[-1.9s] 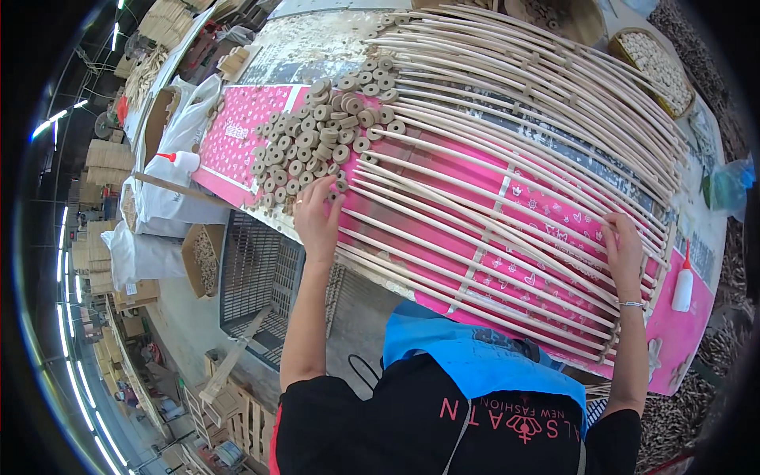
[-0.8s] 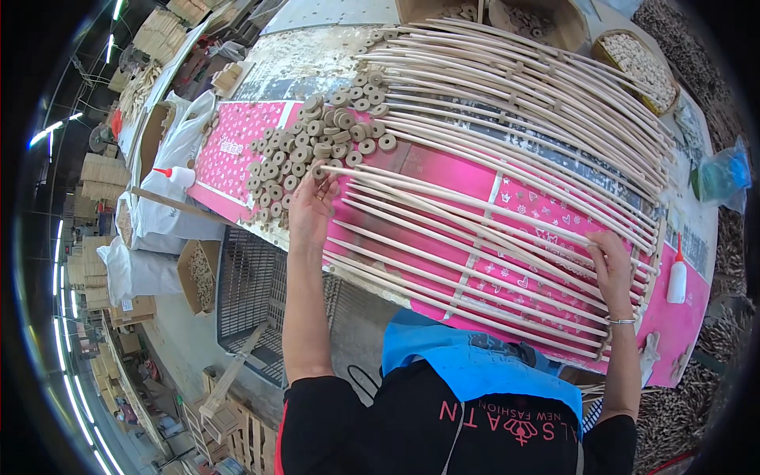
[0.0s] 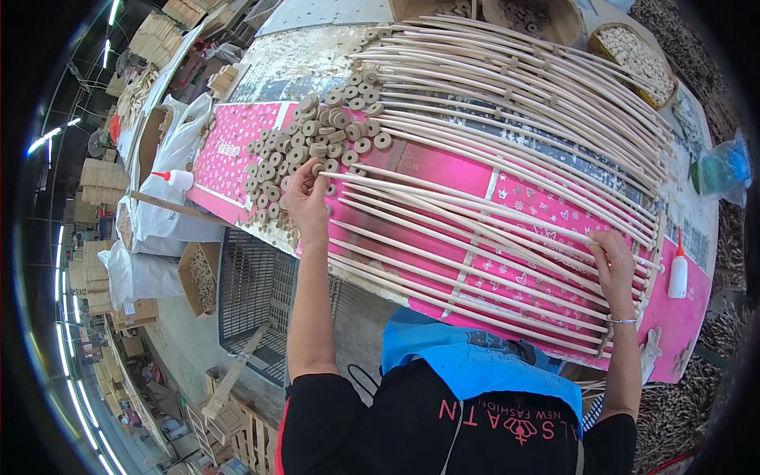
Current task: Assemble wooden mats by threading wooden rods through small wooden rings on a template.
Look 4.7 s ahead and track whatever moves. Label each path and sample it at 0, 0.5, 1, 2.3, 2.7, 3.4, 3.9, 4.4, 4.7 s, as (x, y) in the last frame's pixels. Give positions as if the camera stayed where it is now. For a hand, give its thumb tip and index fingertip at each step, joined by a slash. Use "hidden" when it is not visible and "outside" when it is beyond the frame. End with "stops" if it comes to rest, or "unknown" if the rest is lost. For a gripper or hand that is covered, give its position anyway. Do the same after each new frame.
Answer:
ball-tipped wooden rod: (487, 205) (495, 208) (493, 214) (493, 232) (504, 235) (524, 224) (513, 202) (516, 197) (492, 193)
small wooden ring: (318, 171) (328, 163) (531, 223) (586, 251) (595, 259) (614, 258) (628, 263) hidden hidden
left hand: (324, 175)/(316, 160) (336, 169)/(330, 152) (504, 221)/(524, 182) (449, 242)/(464, 228) (458, 240)/(475, 227) (491, 219)/(509, 210) (533, 210)/(545, 204) (539, 211)/(550, 204) (537, 219)/(552, 205)
right hand: (595, 245)/(594, 236) (576, 237)/(577, 226) (555, 238)/(557, 223) (596, 256)/(589, 241) (604, 268)/(596, 253) (624, 268)/(612, 265) (643, 279)/(636, 278) (631, 256)/(632, 247) (629, 254)/(630, 249)

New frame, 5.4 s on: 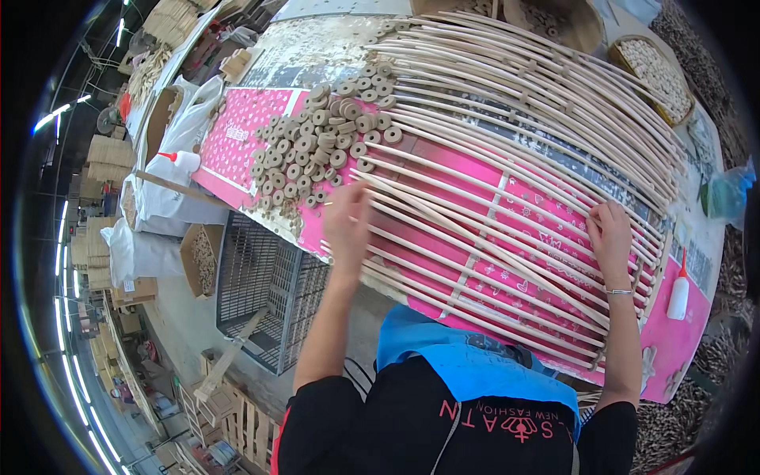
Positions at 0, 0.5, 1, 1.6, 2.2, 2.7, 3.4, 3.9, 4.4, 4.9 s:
ball-tipped wooden rod: (505, 169) (507, 163) (506, 159) (490, 191) (551, 199) (548, 220) (553, 234) (556, 236) (560, 239) (550, 201)
small wooden ring: hidden (327, 198) (322, 157) (327, 147) (582, 215) (569, 229) (627, 253) (629, 264) (635, 275) (654, 265)
left hand: (374, 198)/(370, 185) (337, 204)/(330, 193) (314, 155)/(323, 146) (322, 146)/(334, 138) (532, 227)/(538, 203) (529, 224)/(539, 214) (480, 229)/(489, 220) (481, 220)/(494, 213) (492, 217)/(501, 210) (539, 199)/(548, 195)
right hand: (592, 220)/(597, 215) (596, 217)/(597, 208) (605, 223)/(602, 208) (590, 236)/(588, 222) (573, 221)/(577, 212) (562, 260)/(565, 244) (619, 251)/(610, 233) (623, 265)/(614, 243) (627, 272)/(613, 268) (643, 292)/(634, 290)

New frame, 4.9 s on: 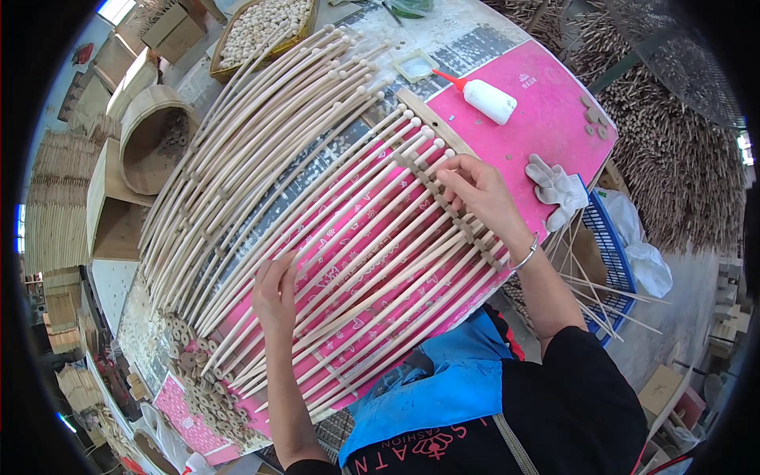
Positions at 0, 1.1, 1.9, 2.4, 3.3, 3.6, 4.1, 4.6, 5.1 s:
ball-tipped wooden rod: (315, 256) (331, 260) hidden hidden hidden hidden hidden hidden hidden
ball-tipped wooden rod: (303, 247) (318, 243) (297, 258) stops
ball-tipped wooden rod: hidden (302, 229) (265, 272) (255, 273) (277, 306) (262, 318) (294, 292) (317, 283) (326, 273)
small wooden ring: hidden hidden hidden (221, 412) (199, 421) (204, 399) (306, 279) (303, 299) (357, 220)
left hand: (290, 267)/(291, 254) (306, 256)/(314, 232) (329, 251)/(325, 224) (246, 391)/(234, 384) (212, 400)/(207, 386) (219, 379)/(217, 366) (287, 325)/(265, 305) (300, 321)/(295, 308) (287, 347)/(283, 335)
right hand: (441, 172)/(438, 178) (385, 225)/(374, 206) (345, 194)/(339, 190) (330, 187)/(317, 184) (343, 230)/(330, 228) (329, 249)/(315, 245) (316, 279)/(303, 272) (318, 308)/(303, 284) (362, 222)/(349, 221)

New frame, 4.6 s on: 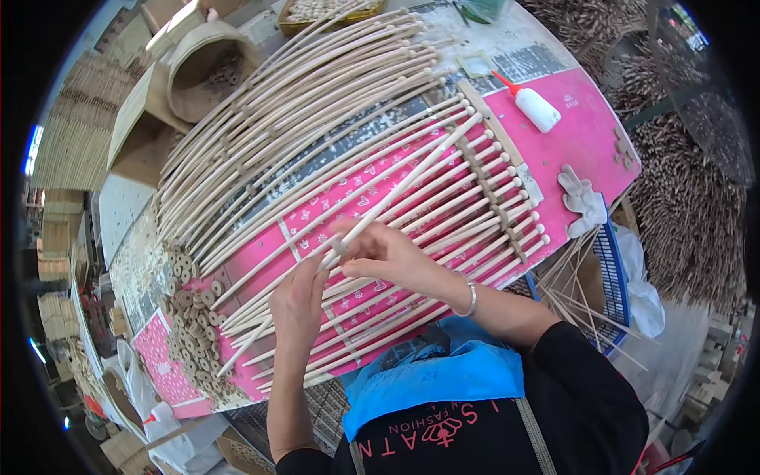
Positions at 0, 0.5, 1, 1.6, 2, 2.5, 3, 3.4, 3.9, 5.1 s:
ball-tipped wooden rod: (344, 241) (356, 232) (364, 233) (355, 229) (344, 205) (341, 203) (305, 228) stops
ball-tipped wooden rod: hidden hidden hidden hidden hidden (336, 183) (294, 207) (287, 213) (282, 206) (284, 250)
small wooden ring: (338, 245) (405, 182) (428, 190) (450, 179) (458, 140) (463, 142) hidden hidden hidden hidden
small wooden ring: hidden hidden hidden hidden hidden hidden hidden hidden (220, 357) (207, 337)
left hand: (321, 274)/(318, 261) (299, 300)/(297, 288) (299, 294)/(299, 279) (299, 282)/(299, 265) (324, 225)/(325, 211) (334, 219)/(335, 198) (344, 226)/(339, 202) (268, 329)/(260, 322) (232, 358)/(216, 354) (203, 346)/(199, 333)
right hand: (347, 261)/(335, 236) (411, 183)/(396, 182) (434, 195)/(422, 189) (452, 192)/(445, 209) (472, 193)/(460, 201) (462, 201)/(447, 202) (375, 162)/(371, 157) (384, 158)/(382, 151) (374, 143)/(366, 138) (376, 183)/(361, 179)

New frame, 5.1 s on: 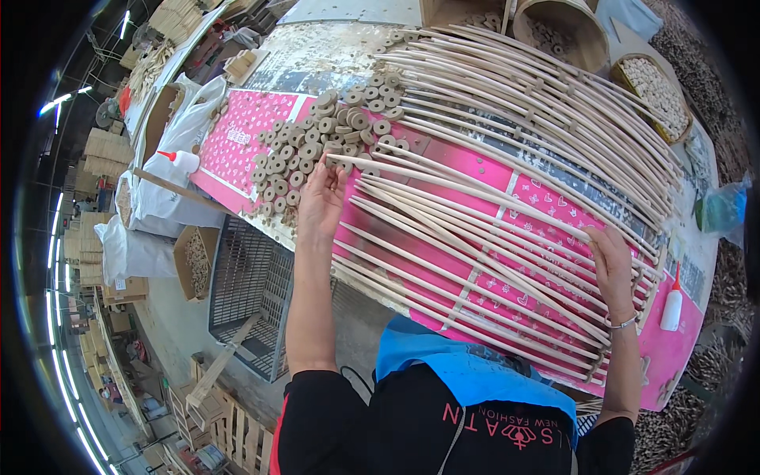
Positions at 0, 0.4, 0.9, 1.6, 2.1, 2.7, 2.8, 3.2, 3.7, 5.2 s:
ball-tipped wooden rod: (493, 196) (494, 192) (489, 202) (477, 197) (511, 200) (558, 254) (561, 245) (552, 223) (548, 233) (529, 203)
small wooden ring: (330, 163) (329, 161) (325, 161) (376, 160) (422, 171) (527, 247) (547, 252) (605, 238) (608, 244) (651, 264)
left hand: (318, 164)/(326, 152) (313, 163)/(328, 160) (326, 164)/(322, 155) (376, 169)/(372, 150) (423, 175)/(428, 138) (481, 235)/(483, 229) (462, 233)/(464, 228) (373, 216)/(374, 209) (413, 228)/(424, 211) (471, 185)/(476, 180)
right hand: (593, 243)/(589, 230) (592, 241)/(588, 228) (593, 246)/(588, 232) (570, 247)/(566, 230) (580, 239)/(579, 225) (481, 252)/(486, 221) (493, 245)/(493, 226) (607, 241)/(601, 230) (615, 249)/(607, 243) (627, 276)/(610, 280)

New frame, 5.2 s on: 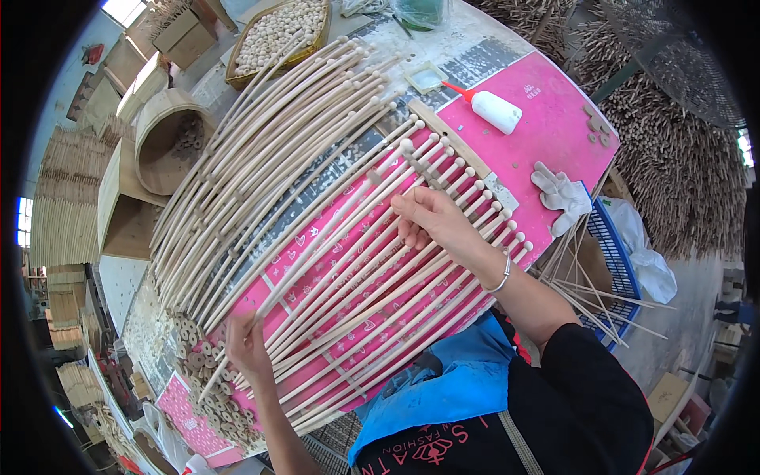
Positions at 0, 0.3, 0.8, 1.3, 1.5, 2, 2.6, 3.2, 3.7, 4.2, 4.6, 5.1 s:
ball-tipped wooden rod: (305, 255) (303, 239) (311, 234) (285, 260) stops
ball-tipped wooden rod: (289, 233) (289, 233) (289, 233) (292, 239) (283, 244) (283, 235) (277, 240) (282, 255) (298, 281) (304, 291) (290, 286) (301, 281)
small wooden ring: (374, 178) (398, 148) (401, 147) hidden hidden hidden hidden hidden hidden hidden hidden hidden
small wooden ring: hidden hidden hidden hidden hidden hidden (262, 410) (258, 407) (238, 402) (235, 400) (247, 331) (295, 292)
left hand: (258, 321)/(254, 316) (275, 275)/(273, 266) (288, 263)/(284, 252) (305, 305)/(299, 289) (283, 364)/(274, 355) (239, 407)/(232, 403) (250, 432)/(243, 431) (257, 409)/(244, 408) (236, 413)/(232, 405) (229, 413)/(226, 400) (242, 346)/(239, 333) (281, 325)/(268, 310)
right hand: (396, 197)/(397, 216) (413, 204)/(406, 218) (392, 206)/(383, 208) (339, 197)/(342, 190) (340, 193)/(337, 187) (335, 181)/(327, 176) (340, 182)/(329, 181) (343, 200)/(332, 199) (338, 228)/(328, 228) (343, 237)/(331, 238) (301, 280)/(289, 276) (305, 294)/(295, 291)

